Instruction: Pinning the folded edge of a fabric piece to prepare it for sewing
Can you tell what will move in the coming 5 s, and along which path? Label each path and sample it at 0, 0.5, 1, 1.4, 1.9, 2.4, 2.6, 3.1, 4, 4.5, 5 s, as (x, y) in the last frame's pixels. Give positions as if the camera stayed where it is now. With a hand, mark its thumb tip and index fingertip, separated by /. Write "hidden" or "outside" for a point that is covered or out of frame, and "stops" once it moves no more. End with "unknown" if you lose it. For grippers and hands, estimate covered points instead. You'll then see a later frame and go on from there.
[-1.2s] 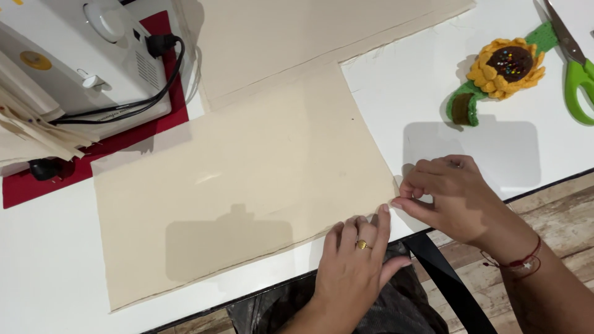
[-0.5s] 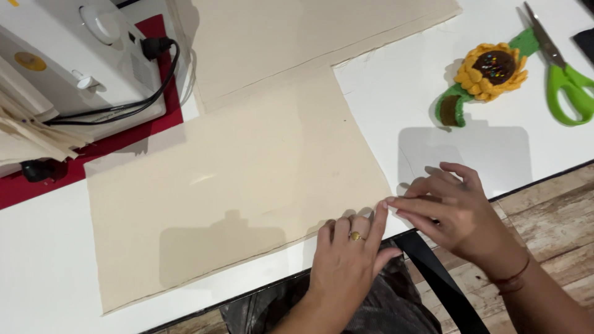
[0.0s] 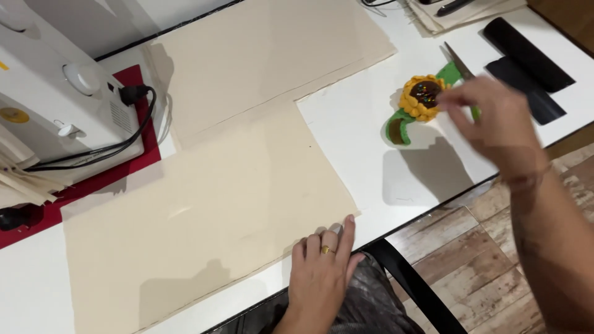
bunch of colored-head sewing pins: hidden hidden hidden hidden hidden hidden hidden (231, 213) (181, 229) stops
left hand: (365, 255)/(349, 218) (362, 254)/(349, 219) (364, 253)/(350, 220) (364, 253)/(350, 220) (364, 252)/(350, 220) (364, 254)/(349, 220) (363, 254)/(349, 221) (375, 274)/(357, 250) outside/(132, 322) outside outside
right hand: (440, 109)/(437, 103) (428, 90)/(421, 86) (430, 90)/(432, 85) (435, 100)/(429, 82) (420, 98)/(422, 84) (424, 82)/(430, 84) (437, 64)/(436, 67) (247, 199)/(247, 200) (237, 215)/(229, 186) (202, 289)/(203, 297) (159, 330)/(145, 333)

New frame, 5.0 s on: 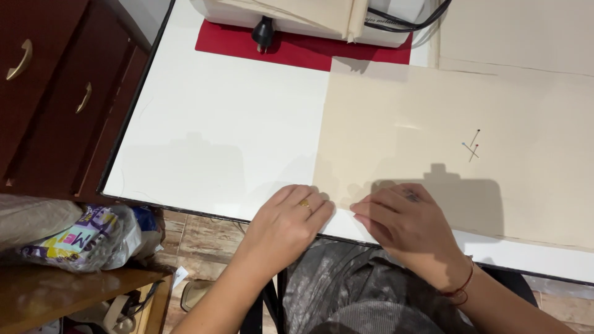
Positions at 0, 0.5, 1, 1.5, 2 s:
left hand: (319, 207)/(328, 207) (333, 202)/(331, 202) (325, 192)/(320, 192) (319, 190)/(312, 199) (321, 201)/(335, 189)
right hand: (360, 215)/(353, 209) (347, 209)/(359, 204) (350, 202)/(358, 203) (352, 198)/(363, 205) (346, 197)/(360, 201)

